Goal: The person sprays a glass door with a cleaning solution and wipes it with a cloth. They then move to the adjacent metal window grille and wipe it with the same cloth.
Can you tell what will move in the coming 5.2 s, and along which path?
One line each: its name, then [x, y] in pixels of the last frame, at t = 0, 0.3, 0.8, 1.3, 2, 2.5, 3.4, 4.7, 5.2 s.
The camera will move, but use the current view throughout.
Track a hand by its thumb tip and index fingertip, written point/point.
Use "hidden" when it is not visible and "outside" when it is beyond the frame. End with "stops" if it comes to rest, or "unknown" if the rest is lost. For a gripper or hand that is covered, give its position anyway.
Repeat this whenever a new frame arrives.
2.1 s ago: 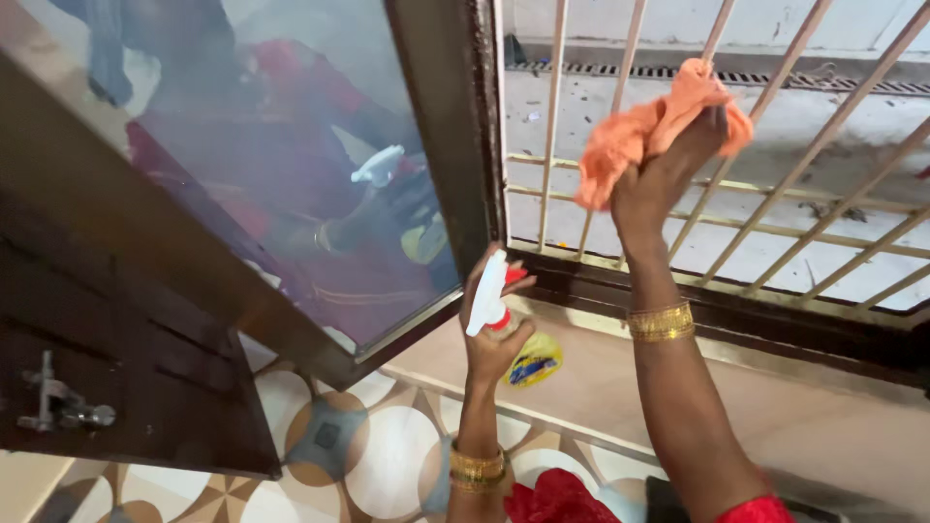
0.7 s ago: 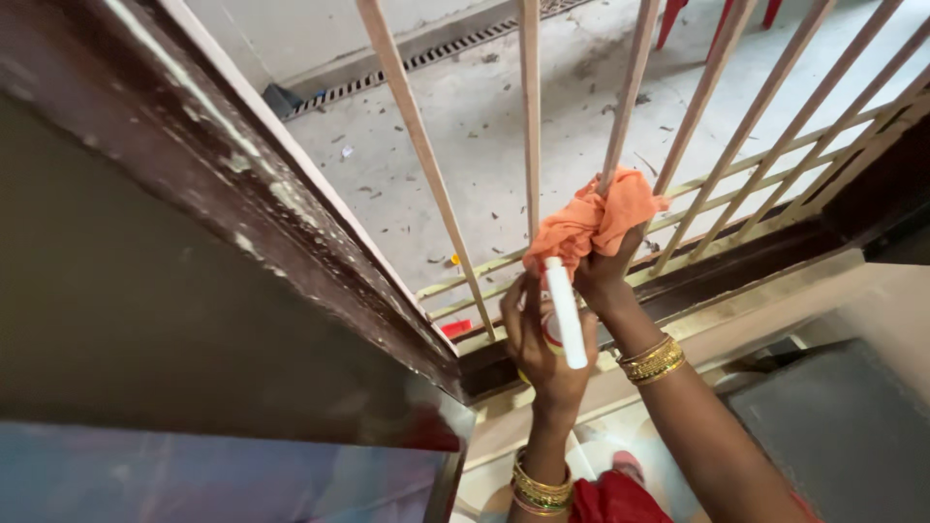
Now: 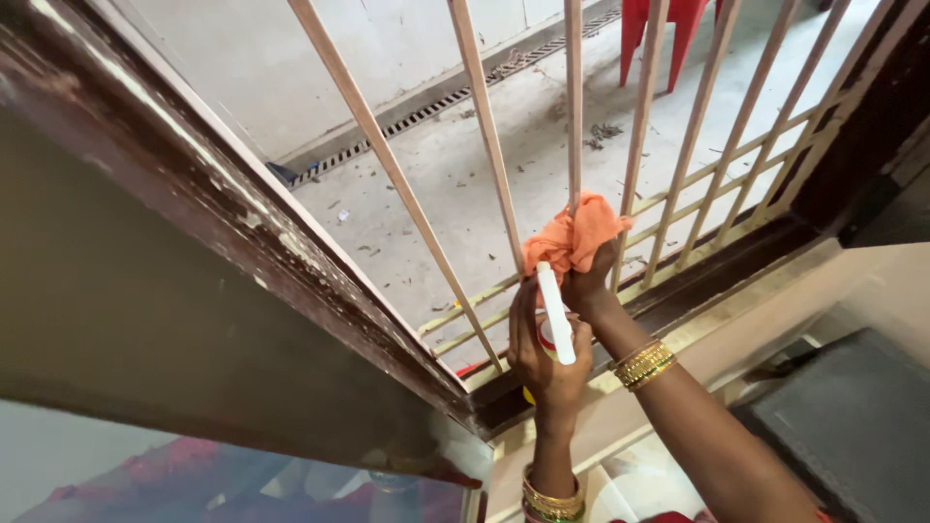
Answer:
spray bottle with white trigger and yellow liquid: [552, 334] [552, 337] [563, 340] [553, 346] [553, 341] [551, 338] [563, 338] [560, 356] [593, 351]
orange cloth: [577, 235] [575, 235] [581, 239] [584, 274] [573, 257] [566, 273] [625, 225] [595, 298] [661, 263]
left hand: [569, 318]/[534, 278] [576, 326]/[532, 283] [580, 326]/[544, 283] [570, 326]/[545, 292] [574, 327]/[542, 290] [572, 324]/[540, 287] [582, 319]/[542, 282] [567, 331]/[537, 298] [602, 328]/[566, 297]
right hand: [548, 240]/[564, 224] [546, 242]/[561, 220] [540, 259]/[556, 234] [557, 311]/[562, 282] [543, 262]/[579, 236] [548, 287]/[573, 265] [645, 238]/[681, 190] [605, 306]/[621, 276] [683, 292]/[706, 240]

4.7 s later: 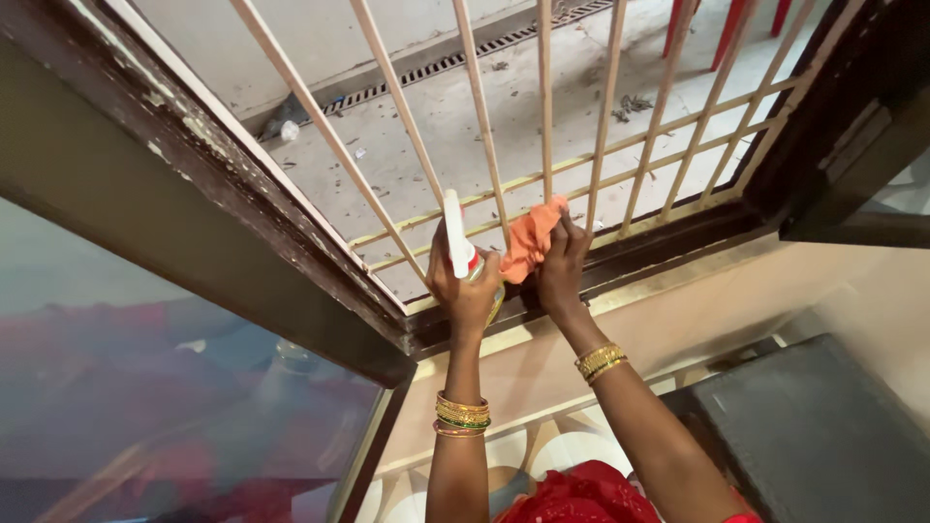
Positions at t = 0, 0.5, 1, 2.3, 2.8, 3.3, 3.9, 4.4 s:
spray bottle with white trigger and yellow liquid: [472, 267] [505, 269] [522, 249] [512, 242] [500, 251] [516, 246] [489, 268] [494, 263]
orange cloth: [532, 238] [582, 203] [547, 193] [571, 235] [557, 216] [581, 264] [538, 205] [566, 267]
left hand: [484, 249]/[454, 212] [517, 251]/[484, 218] [527, 228]/[503, 198] [529, 225]/[499, 192] [521, 234]/[486, 199] [533, 230]/[500, 191] [501, 248]/[466, 221] [510, 246]/[475, 212]
right hand: [542, 249]/[555, 218] [601, 233]/[621, 183] [546, 208]/[568, 177] [590, 246]/[599, 209] [543, 247]/[544, 213] [583, 280]/[575, 258] [527, 233]/[520, 205] [550, 285]/[548, 272]

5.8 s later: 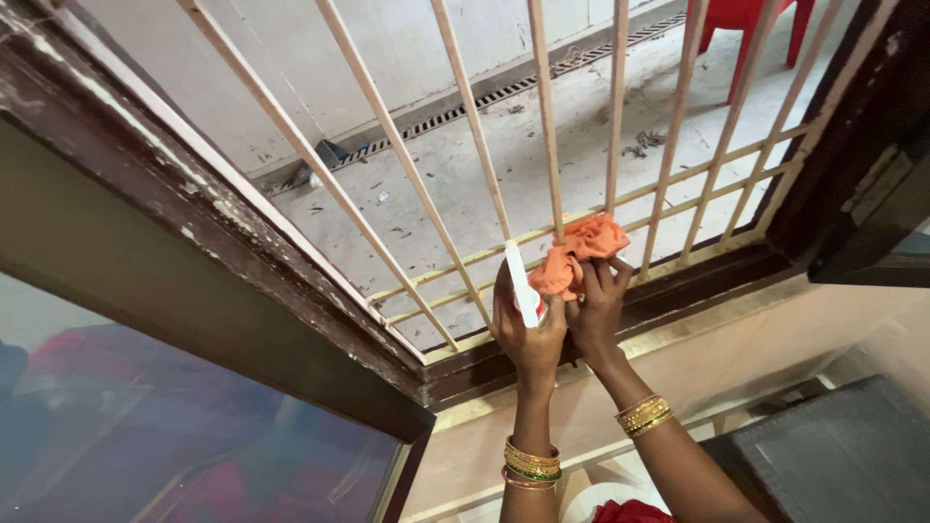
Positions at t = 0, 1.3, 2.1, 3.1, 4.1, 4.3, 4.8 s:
spray bottle with white trigger and yellow liquid: [529, 307] [600, 277] [594, 280] [627, 252] [617, 251] stops
orange cloth: [578, 253] [624, 205] [612, 281] [656, 242] [719, 191] [709, 221] [686, 185]
left hand: [543, 292]/[513, 264] [611, 257]/[581, 226] [596, 262]/[565, 237] [648, 238]/[621, 200] [648, 244]/[618, 195] [653, 235]/[625, 189] [645, 242]/[624, 194]
right hand: [568, 290]/[577, 256] [626, 225]/[637, 191] [624, 305]/[608, 276] [630, 258]/[662, 228] [703, 200]/[726, 183] [704, 233]/[724, 216] [662, 231]/[695, 184]

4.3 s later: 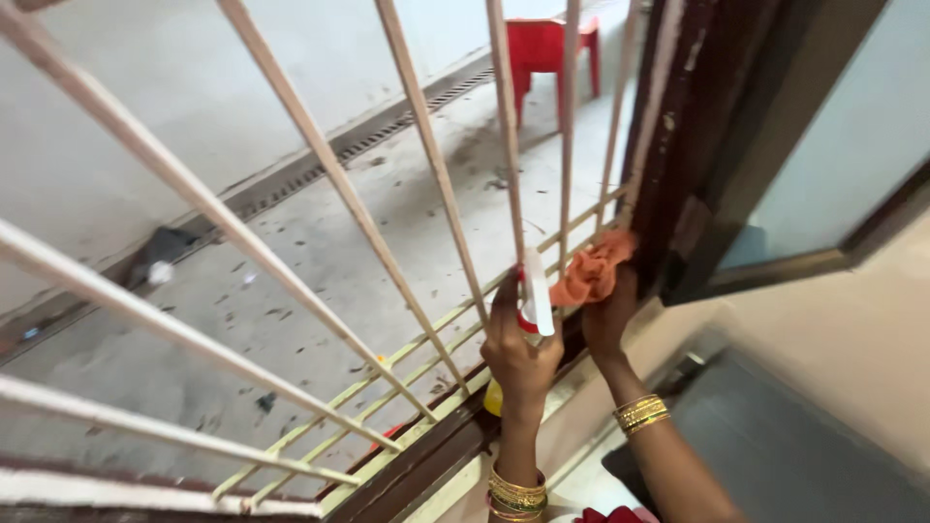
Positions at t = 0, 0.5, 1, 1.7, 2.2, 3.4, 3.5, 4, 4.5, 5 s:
spray bottle with white trigger and yellow liquid: [525, 325] [525, 331] [520, 329] [485, 383] [473, 373] [467, 398] [469, 396] [468, 401] stops
orange cloth: [593, 270] [566, 247] [565, 291] [541, 265] [527, 328] [506, 360] [510, 369] [519, 328] [490, 323] [506, 355]
left hand: [552, 310]/[515, 272] [547, 319]/[516, 278] [551, 310]/[515, 273] [500, 360]/[464, 330] [496, 355]/[458, 322] [484, 372]/[456, 342] [479, 377]/[455, 342] [487, 383]/[450, 351] [485, 380]/[446, 352] [479, 382]/[451, 349]
right hand: [592, 283]/[604, 264] [557, 293]/[574, 246] [555, 335]/[560, 298] [533, 282]/[552, 242] [543, 360]/[539, 315] [501, 381]/[509, 362] [507, 391]/[509, 369] [517, 351]/[537, 323] [471, 338]/[495, 318] [502, 369]/[509, 351]

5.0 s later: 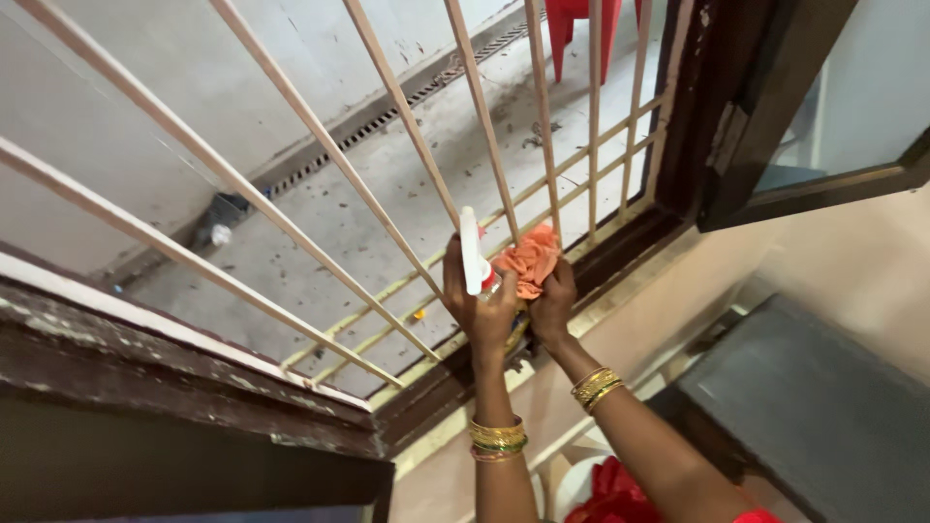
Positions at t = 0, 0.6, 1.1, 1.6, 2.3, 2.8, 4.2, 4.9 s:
spray bottle with white trigger and yellow liquid: [487, 283] [497, 291] [493, 280] [491, 274] [522, 277] [518, 258] [517, 254] [566, 225]
orange cloth: [529, 260] [542, 249] [526, 234] [539, 272] [556, 175] [560, 195] [570, 258] [596, 132]
left hand: [499, 266]/[472, 232] [513, 264]/[469, 239] [511, 260]/[469, 233] [511, 259]/[475, 229] [543, 259]/[509, 214] [536, 243]/[500, 198] [540, 241]/[499, 197] [582, 208]/[551, 172]
right hand: [525, 273]/[531, 256] [556, 276]/[563, 234] [517, 254]/[538, 226] [549, 299]/[544, 272] [564, 185]/[586, 128] [574, 195]/[574, 199] [573, 271]/[574, 257] [590, 147]/[620, 91]

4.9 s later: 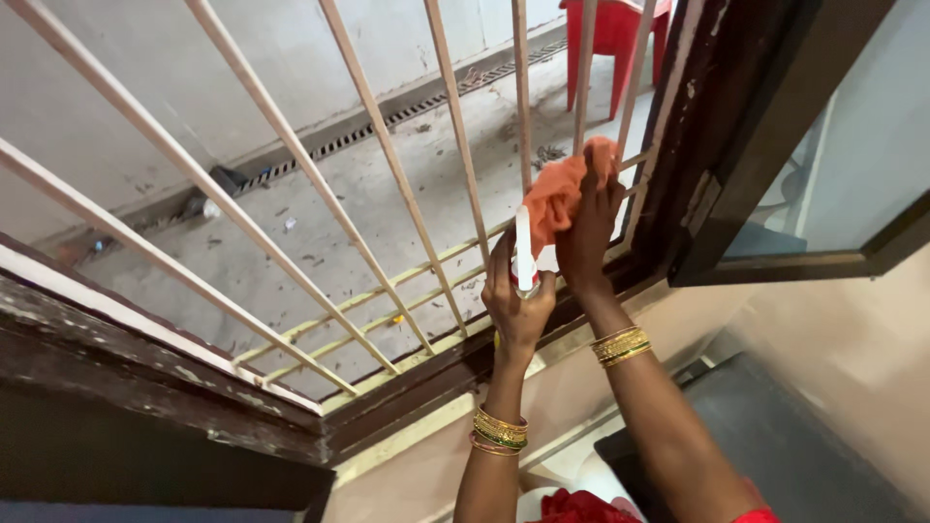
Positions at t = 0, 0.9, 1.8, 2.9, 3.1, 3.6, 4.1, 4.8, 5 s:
spray bottle with white trigger and yellow liquid: [520, 282] [524, 277] [541, 249] [544, 255] [540, 255] [551, 268] [531, 286] [482, 309] [476, 315]
orange cloth: [564, 192] [548, 277] [564, 197] [574, 274] [570, 274] [574, 264] [582, 259] [529, 300] [508, 292]
left hand: [539, 266]/[511, 229] [535, 261]/[504, 230] [556, 239]/[531, 197] [561, 247]/[539, 200] [557, 248]/[534, 203] [568, 261]/[544, 217] [537, 269]/[508, 244] [494, 294]/[456, 270] [486, 298]/[447, 273]
right hand: [557, 205]/[589, 158] [566, 296]/[560, 273] [570, 211]/[584, 172] [592, 288]/[583, 258] [583, 284]/[591, 251] [580, 255]/[578, 244] [579, 261]/[592, 226] [542, 310]/[542, 286] [521, 307]/[526, 281]

